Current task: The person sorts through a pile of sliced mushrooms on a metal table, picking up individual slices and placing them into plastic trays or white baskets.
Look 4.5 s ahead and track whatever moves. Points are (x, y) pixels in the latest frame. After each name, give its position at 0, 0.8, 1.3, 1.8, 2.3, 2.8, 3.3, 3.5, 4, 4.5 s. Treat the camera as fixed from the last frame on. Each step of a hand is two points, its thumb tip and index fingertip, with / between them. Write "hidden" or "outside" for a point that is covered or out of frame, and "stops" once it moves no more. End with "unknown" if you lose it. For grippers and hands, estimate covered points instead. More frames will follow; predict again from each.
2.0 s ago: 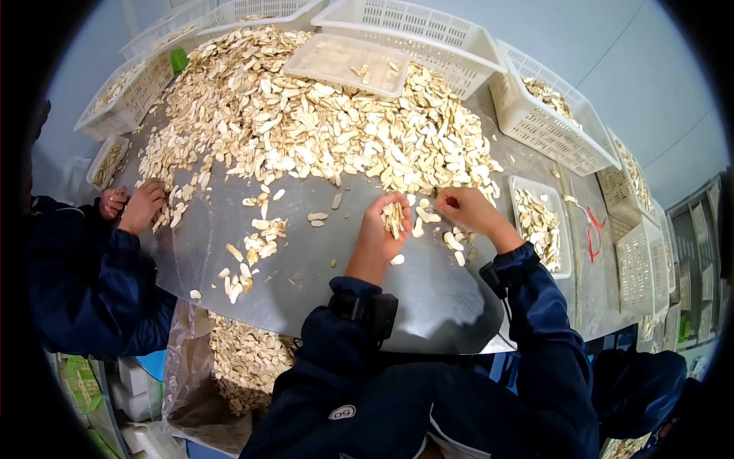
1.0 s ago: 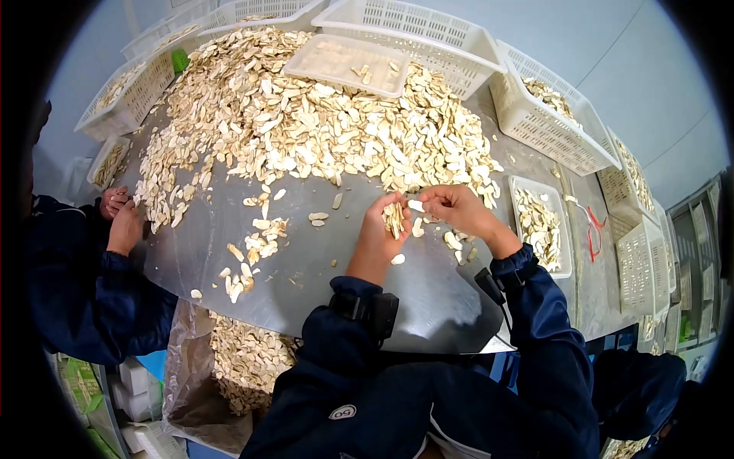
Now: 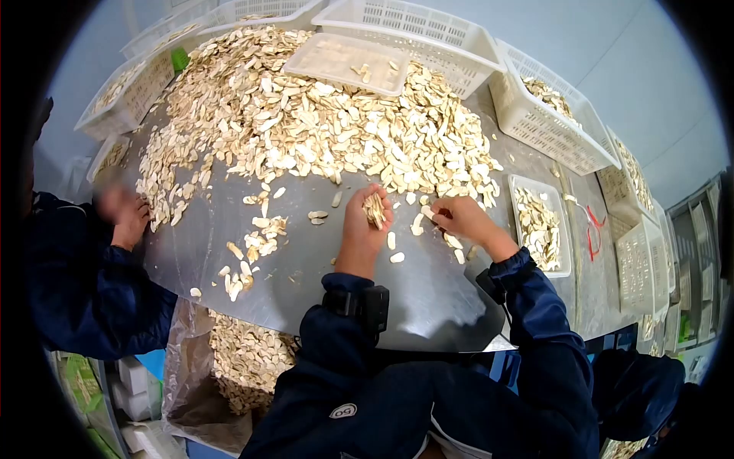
pale oblong mushroom slice: (428, 212) (405, 231) (405, 231) (405, 231) (405, 231) (405, 231) (405, 231) (405, 231) (405, 231) hidden
narrow mushroom slice: hidden hidden hidden hidden hidden (454, 223) (430, 222) (430, 222) (430, 222) hidden
left hand: (371, 187)/(374, 186) (371, 187)/(374, 185) (383, 190)/(389, 191) stops
right hand: (437, 218)/(440, 215) (454, 214)/(455, 215) (449, 233)/(450, 228) (443, 243)/(445, 242) (473, 213)/(472, 208) (462, 229)/(461, 226) (460, 230)/(458, 223) (458, 230)/(459, 224) (470, 231)/(468, 217) (444, 267)/(438, 242)

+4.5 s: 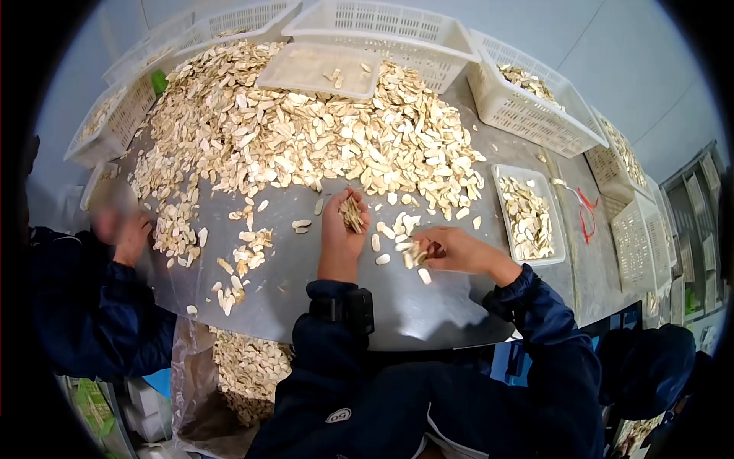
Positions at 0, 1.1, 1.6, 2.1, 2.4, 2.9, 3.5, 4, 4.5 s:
handful of mushroom slices: (352, 213) (356, 215) (364, 217) (369, 218) (387, 227) (382, 225) (384, 226) (374, 219) (354, 214)
white oval mushroom slice: hidden hidden hidden (428, 238) (421, 228) (382, 217) (385, 219) (372, 214) hidden
left hand: (344, 192)/(348, 190) (349, 194)/(354, 191) (361, 192)/(366, 192) (366, 194)/(371, 193) (387, 199)/(395, 201) (379, 198)/(388, 198) (383, 198)/(391, 199) (370, 196)/(377, 195) (347, 191)/(352, 189)
right hand: (429, 264)/(421, 240) (449, 230)/(446, 226) (442, 228)/(438, 223) (435, 242)/(430, 235) (429, 230)/(424, 225) (432, 220)/(435, 216) (430, 214)/(429, 215) (431, 215)/(421, 209) (420, 210)/(409, 201)

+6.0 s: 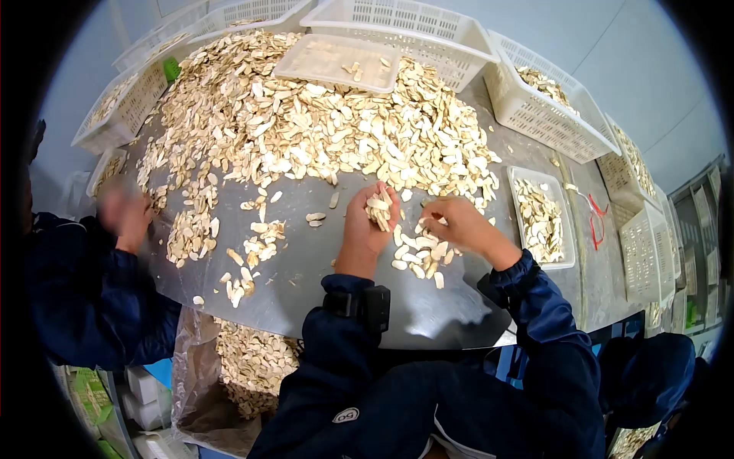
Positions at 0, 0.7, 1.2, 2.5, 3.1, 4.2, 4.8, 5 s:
left hand: (373, 187)/(380, 185) (379, 188)/(386, 187) (379, 189)/(385, 189) (379, 188)/(385, 188) (388, 190)/(397, 187) (373, 188)/(379, 184) stops
right hand: (428, 225)/(428, 221) (440, 204)/(442, 201) (437, 210)/(431, 204) (451, 187)/(443, 179) (433, 190)/(437, 192) (450, 188)/(446, 187) (419, 208)/(411, 201) (424, 201)/(412, 202)

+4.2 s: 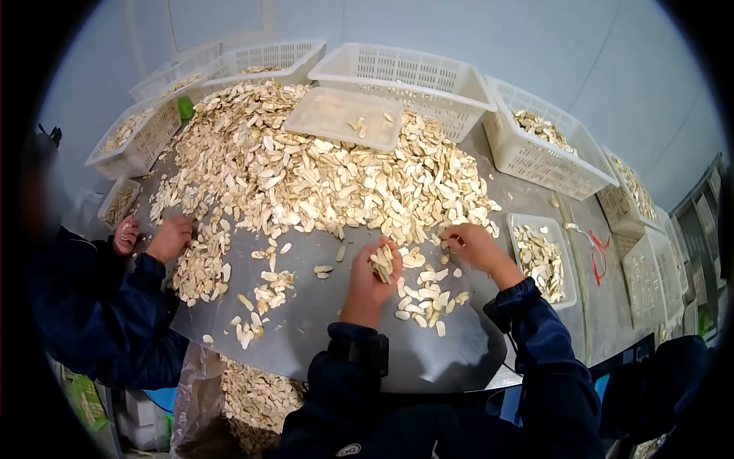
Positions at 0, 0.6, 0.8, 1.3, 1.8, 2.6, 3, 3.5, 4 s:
handful of mushroom slices: (382, 263) (377, 262) (378, 261) (379, 262) (379, 262) (384, 264) (411, 278) (406, 274) (405, 273)
thin white mushroom slice: hidden hidden hidden hidden hidden (437, 263) (420, 250) (425, 241) hidden
left hand: (377, 243)/(383, 239) (371, 241)/(376, 237) (373, 241)/(377, 237) (375, 242)/(380, 239) (375, 243)/(380, 239) (382, 244)/(388, 242) (414, 253)/(422, 255) (405, 251)/(406, 241) (402, 247)/(412, 247)
right hand: (450, 241)/(446, 240) (420, 262)/(413, 255) (425, 255)/(414, 255) (461, 235)/(456, 230) (452, 265)/(440, 262) (447, 268)/(447, 269) (433, 256)/(431, 251) (434, 248)/(430, 244) (447, 237)/(445, 240)

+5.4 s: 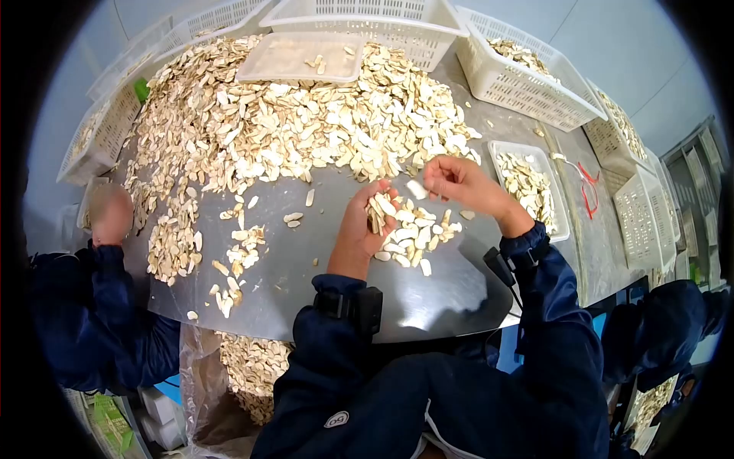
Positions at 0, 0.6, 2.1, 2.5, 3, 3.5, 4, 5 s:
handful of mushroom slices: (380, 211) (381, 213) (393, 218) (394, 221) (398, 221) (383, 217) (325, 201) (339, 202)
cream mushroom slice: hidden hidden (426, 192) (405, 192) (409, 194) hidden hidden hidden
left hand: (377, 182)/(385, 183) (378, 184)/(386, 183) (394, 190)/(401, 190) (401, 193)/(406, 192) (405, 198)/(409, 196) (388, 189)/(394, 181) (314, 176)/(318, 173) (329, 178)/(333, 177)
right hand: (428, 184)/(429, 187) (462, 201)/(466, 196) (441, 201)/(437, 182) (416, 203)/(409, 181) (419, 201)/(417, 184) (432, 206)/(432, 192) (415, 199)/(411, 186) (405, 174)/(404, 173)

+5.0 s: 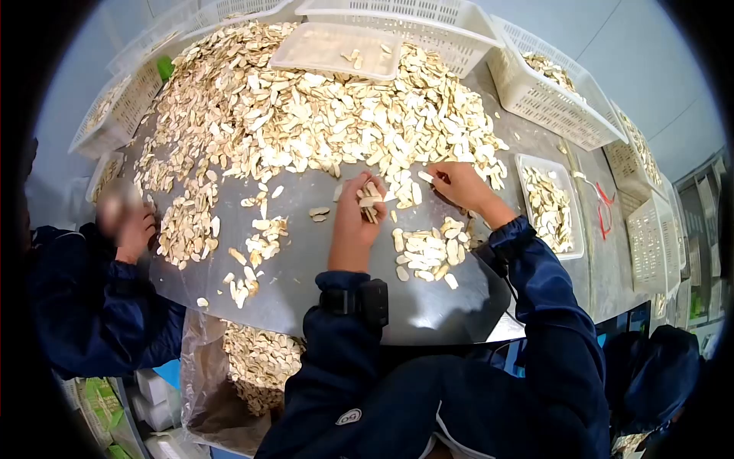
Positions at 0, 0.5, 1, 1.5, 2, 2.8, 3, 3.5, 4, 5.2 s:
white oblong mushroom slice: (425, 177) (385, 197) (379, 198) (376, 196) hidden hidden hidden hidden hidden hidden
left hand: (362, 176)/(366, 175) (378, 176)/(386, 175) (374, 178)/(381, 176) (371, 178)/(378, 176) (371, 177)/(377, 176) (372, 178)/(378, 176) (371, 178)/(377, 176) (371, 178)/(377, 175) (372, 178)/(378, 176) (358, 175)/(364, 172)
right hand: (436, 179)/(435, 178) (416, 187)/(416, 179) (429, 193)/(419, 186) (421, 193)/(409, 182) (422, 187)/(412, 185) (422, 195)/(413, 188) (421, 196)/(413, 190) (422, 189)/(417, 184) (425, 186)/(419, 181) (440, 198)/(435, 196)

